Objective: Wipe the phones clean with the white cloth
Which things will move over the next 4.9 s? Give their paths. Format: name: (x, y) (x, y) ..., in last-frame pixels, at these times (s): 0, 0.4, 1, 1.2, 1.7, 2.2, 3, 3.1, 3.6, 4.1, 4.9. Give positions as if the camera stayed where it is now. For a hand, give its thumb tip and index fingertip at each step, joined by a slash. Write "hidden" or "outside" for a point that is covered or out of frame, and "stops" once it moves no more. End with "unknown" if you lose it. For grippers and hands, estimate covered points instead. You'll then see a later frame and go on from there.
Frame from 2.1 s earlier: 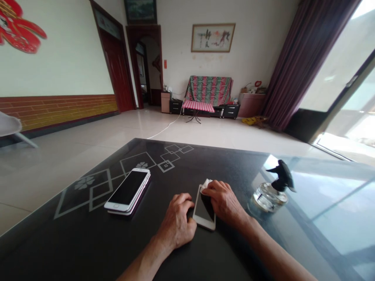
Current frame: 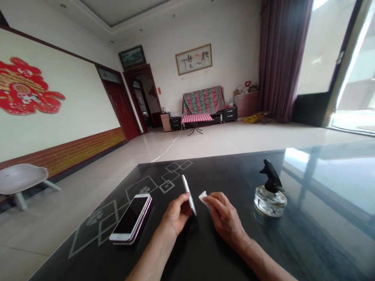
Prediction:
white smartphone: (189, 195) (193, 193) (213, 210) (203, 204) (199, 202) (205, 209) (205, 210) (203, 209) (207, 211) (199, 204) (205, 233)
white cloth: (204, 198) (203, 212) (217, 197) (209, 202) (208, 208) (211, 200) (213, 198) (210, 198) (215, 199) (217, 191) (219, 210)
left hand: (189, 193)/(188, 196) (195, 198)/(197, 198) (215, 222)/(216, 203) (207, 213)/(210, 197) (201, 209)/(205, 197) (204, 218)/(213, 205) (204, 219)/(212, 207) (204, 218)/(212, 206) (206, 221)/(214, 208) (201, 213)/(196, 202) (208, 249)/(201, 235)
right hand: (212, 204)/(203, 199) (204, 209)/(198, 206) (218, 190)/(215, 186) (210, 200)/(207, 196) (208, 204)/(205, 200) (213, 198)/(209, 194) (214, 197)/(209, 193) (214, 198)/(208, 194) (215, 196)/(211, 192) (222, 195)/(216, 192) (224, 235)/(216, 230)

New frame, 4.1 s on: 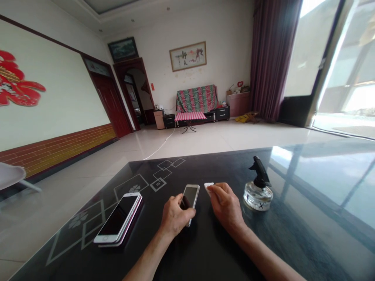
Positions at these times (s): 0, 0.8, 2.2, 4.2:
white smartphone: (190, 201) (196, 228) (266, 244) (270, 236)
white cloth: (209, 187) (210, 205) stops
left hand: (192, 210)/(188, 199) (198, 246)/(191, 232) (252, 247)/(255, 236) (262, 253)/(267, 237)
right hand: (212, 191)/(208, 189) (213, 231)/(206, 226) (274, 271)/(275, 236) (276, 263)/(275, 235)

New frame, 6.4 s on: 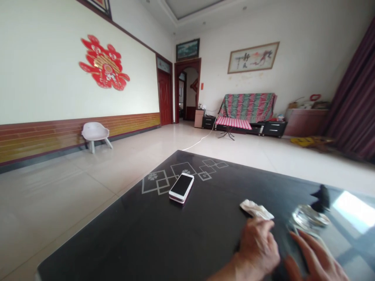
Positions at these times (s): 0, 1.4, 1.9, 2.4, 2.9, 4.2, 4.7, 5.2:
white smartphone: (311, 246) (319, 256) stops
white cloth: (257, 210) (257, 210) (257, 210) (257, 210) (248, 205) (253, 200) (247, 200) (245, 201)
white smartphone: (182, 185) (182, 186) (193, 186) (220, 214) (233, 219) (237, 211) stops
left hand: (271, 235)/(276, 222) (182, 193)/(176, 184) (191, 197)/(188, 184) (216, 227)/(213, 207) (238, 242)/(228, 212) (241, 233)/(243, 222) (236, 230)/(234, 237) (237, 232)/(230, 203)
right hand: (287, 251)/(290, 232) (194, 178)/(194, 172) (208, 181)/(206, 176) (237, 212)/(231, 205) (254, 209)/(250, 199) (255, 201)/(253, 196) (250, 203)/(245, 197) (249, 202)/(244, 197)

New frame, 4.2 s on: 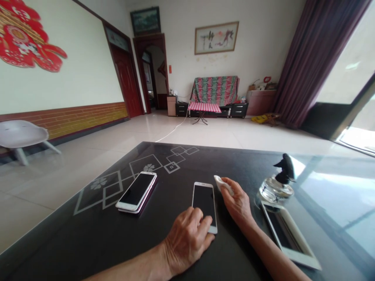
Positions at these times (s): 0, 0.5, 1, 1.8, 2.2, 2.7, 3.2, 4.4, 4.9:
white cloth: (222, 184) (216, 187) (214, 187) (202, 196) (203, 192) (199, 186) (204, 191) (204, 198) (205, 199)
left hand: (209, 233)/(211, 219) (203, 232)/(200, 242) (205, 232)/(196, 197) (205, 234)/(197, 198) (206, 232)/(198, 199) (206, 233)/(197, 199) (209, 231)/(198, 201) (211, 224)/(200, 204) (210, 226)/(201, 201)
right hand: (224, 186)/(222, 181) (218, 190)/(213, 184) (217, 190)/(212, 184) (210, 203)/(201, 202) (206, 196)/(201, 193) (201, 191)/(196, 190) (208, 195)/(202, 194) (209, 205)/(204, 208) (209, 205)/(204, 207)

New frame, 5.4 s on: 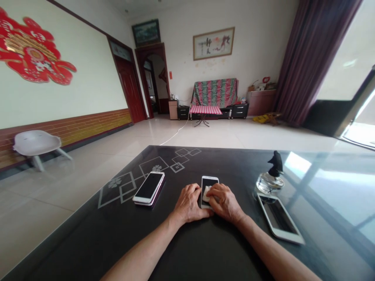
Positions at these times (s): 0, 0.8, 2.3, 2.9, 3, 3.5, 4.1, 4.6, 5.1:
white cloth: (207, 194) (208, 189) (208, 187) (209, 180) (208, 177) (206, 181) (204, 189) (205, 195) (211, 194)
right hand: (213, 196)/(208, 198) (212, 192)/(208, 192) (214, 192)/(209, 192) (213, 181)/(210, 180) (211, 179)/(207, 178) (209, 185)/(204, 185) (211, 195)/(203, 194) (212, 202)/(204, 203) (217, 200)/(211, 202)

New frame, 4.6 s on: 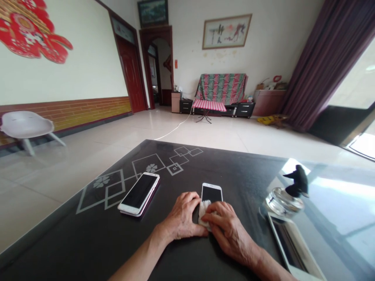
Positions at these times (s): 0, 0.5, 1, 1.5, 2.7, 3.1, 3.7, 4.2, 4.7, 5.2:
white cloth: (204, 212) (212, 211) (208, 215) (212, 211) (219, 209) (215, 211) (214, 190) (215, 184) (217, 210) (217, 211)
left hand: (207, 237)/(206, 206) (206, 236)/(208, 204) (202, 235)/(207, 204) (199, 233)/(206, 202) (201, 237)/(207, 203) stops
right hand: (213, 222)/(203, 223) (219, 220)/(212, 221) (216, 230)/(206, 229) (219, 222)/(209, 217) (224, 220)/(215, 216) (218, 219)/(213, 220) (216, 193)/(213, 197) (217, 187)/(212, 189) (218, 219)/(212, 216) (217, 219)/(211, 217)

